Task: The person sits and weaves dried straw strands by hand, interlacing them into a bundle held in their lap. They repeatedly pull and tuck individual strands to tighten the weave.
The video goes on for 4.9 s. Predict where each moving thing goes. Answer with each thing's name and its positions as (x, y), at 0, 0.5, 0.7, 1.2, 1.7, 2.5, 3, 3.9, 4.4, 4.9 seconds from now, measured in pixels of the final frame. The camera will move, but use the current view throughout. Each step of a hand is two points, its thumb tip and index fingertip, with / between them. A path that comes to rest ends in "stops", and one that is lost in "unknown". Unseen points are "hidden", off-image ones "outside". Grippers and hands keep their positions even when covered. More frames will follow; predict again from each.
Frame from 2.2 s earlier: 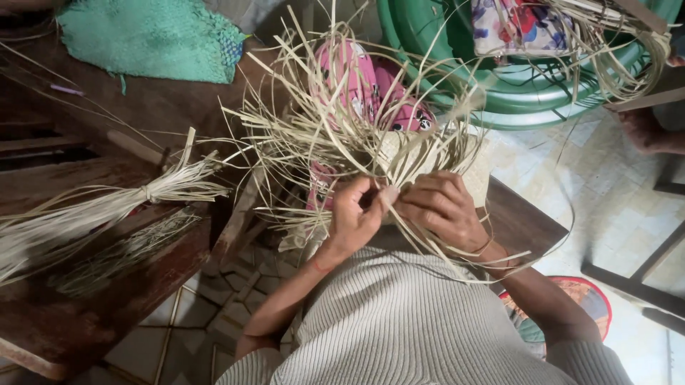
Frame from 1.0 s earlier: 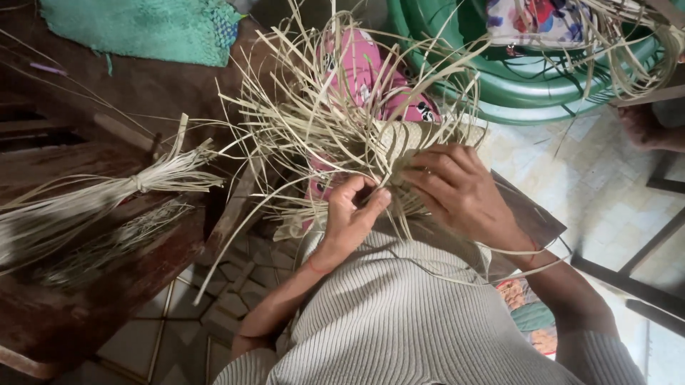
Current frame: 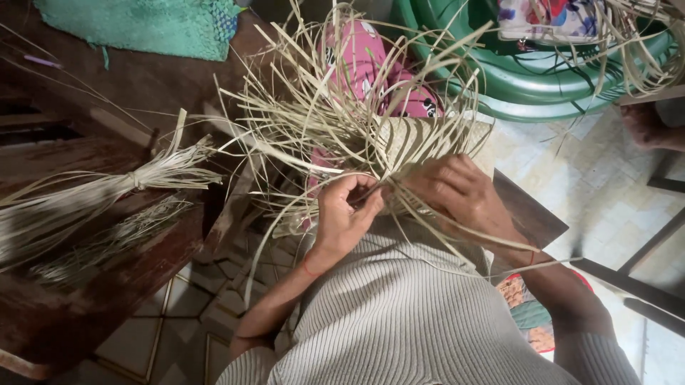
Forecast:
partly woven straw basket with loose strands: (394, 147) (385, 148) (387, 150) (394, 154) (390, 153) (388, 149) (389, 148) (399, 150) (383, 121) (369, 112)
left hand: (386, 190)/(378, 191) (375, 188)/(379, 199) (384, 189)/(385, 206) (391, 196)/(385, 204) (393, 200)/(387, 200) (397, 207)/(386, 181) (394, 198)/(391, 200) (397, 198)/(398, 196) (387, 151)/(392, 143) (362, 144)/(370, 149)
right hand: (414, 194)/(407, 187) (402, 158)/(402, 157) (420, 197)/(412, 205) (552, 203)/(558, 228) (466, 156)/(453, 159) (406, 194)/(392, 183) (406, 195)/(396, 186) (419, 207)/(417, 203) (433, 164)/(419, 171) (382, 167)/(379, 163)

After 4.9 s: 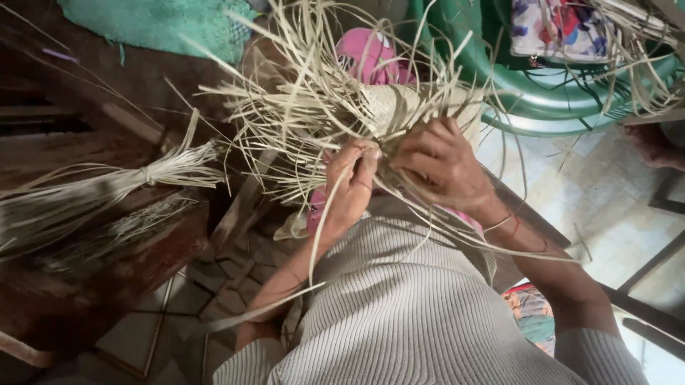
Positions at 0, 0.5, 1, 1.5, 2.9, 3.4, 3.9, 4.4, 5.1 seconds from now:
left hand: (375, 146)/(382, 151) (381, 152)/(385, 154) (376, 143)/(376, 170) (369, 160)/(371, 169) (383, 175)/(383, 163) (382, 171)/(383, 162) (398, 170)/(395, 170) (383, 158)/(389, 164) (378, 160)/(381, 164)
right hand: (394, 170)/(391, 166) (591, 196)/(571, 209) (362, 240)/(357, 228) (375, 220)/(358, 203) (387, 179)/(373, 183) (387, 171)/(379, 173) (404, 150)/(405, 148) (418, 107)/(417, 109) (380, 152)/(376, 150)

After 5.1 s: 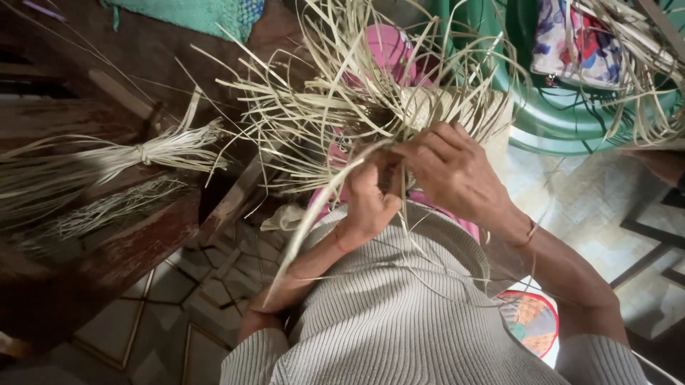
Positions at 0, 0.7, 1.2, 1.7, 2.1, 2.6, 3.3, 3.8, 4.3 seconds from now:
partly woven straw basket with loose strands: (409, 115) (416, 115) (415, 119) (415, 122) (417, 125) (412, 124) (420, 131) (425, 126) (407, 121)
left hand: (401, 163)/(404, 168) (399, 157)/(409, 160) (404, 154)/(407, 164) (400, 162)/(404, 171) (413, 179)/(417, 180) (418, 167)/(417, 175) (422, 169)/(421, 174) (425, 182)/(420, 174) (429, 154)/(415, 171)
right hand: (407, 156)/(403, 154) (423, 163)/(420, 168) (420, 171)/(431, 169) (424, 178)/(432, 179) (425, 172)/(425, 166) (417, 160)/(417, 146) (441, 182)/(447, 180) (452, 183)/(421, 179) (440, 141)/(448, 118)

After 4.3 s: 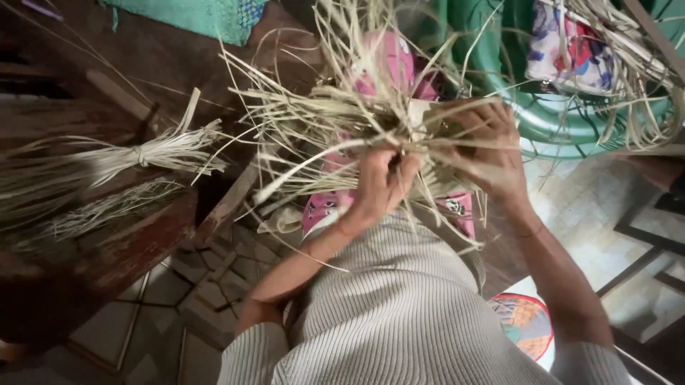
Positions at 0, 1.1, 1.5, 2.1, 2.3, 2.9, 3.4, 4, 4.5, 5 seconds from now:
partly woven straw basket with loose strands: (402, 126) (394, 143) (395, 145) (392, 143) (395, 142) (392, 141) (394, 148) (390, 137) (391, 133) (390, 139)
left hand: (424, 158)/(410, 175) (385, 171)/(380, 186) (386, 176)/(378, 191) (385, 179)/(380, 184) (386, 179)/(386, 185) (386, 182)/(389, 187) (387, 185)/(379, 213) (382, 181)/(380, 168) (376, 162)/(375, 157) (382, 201)/(375, 175)
right hand: (435, 145)/(443, 123) (395, 200)/(403, 199) (417, 187)/(414, 175) (403, 191)/(405, 174) (408, 181)/(410, 174) (399, 198)/(403, 192) (463, 237)/(445, 238) (384, 182)/(380, 164) (399, 197)/(409, 190) (426, 181)/(396, 193)

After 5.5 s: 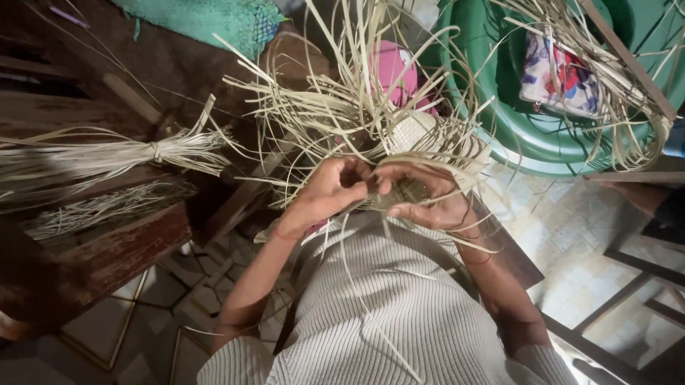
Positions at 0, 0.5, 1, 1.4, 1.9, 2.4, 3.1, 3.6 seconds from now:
left hand: (371, 188)/(372, 183) (331, 201)/(325, 190) (361, 187)/(367, 182) (359, 187)/(370, 176) (369, 206)/(379, 181) (386, 191)/(384, 188) (383, 182)/(383, 190) (378, 183)/(382, 190)
right hand: (383, 212)/(374, 176) (390, 205)/(386, 165) (384, 195)/(377, 174) (379, 193)/(375, 174) (381, 198)/(379, 192) (394, 179)/(393, 180) (443, 129)/(446, 128) (405, 168)/(408, 163)

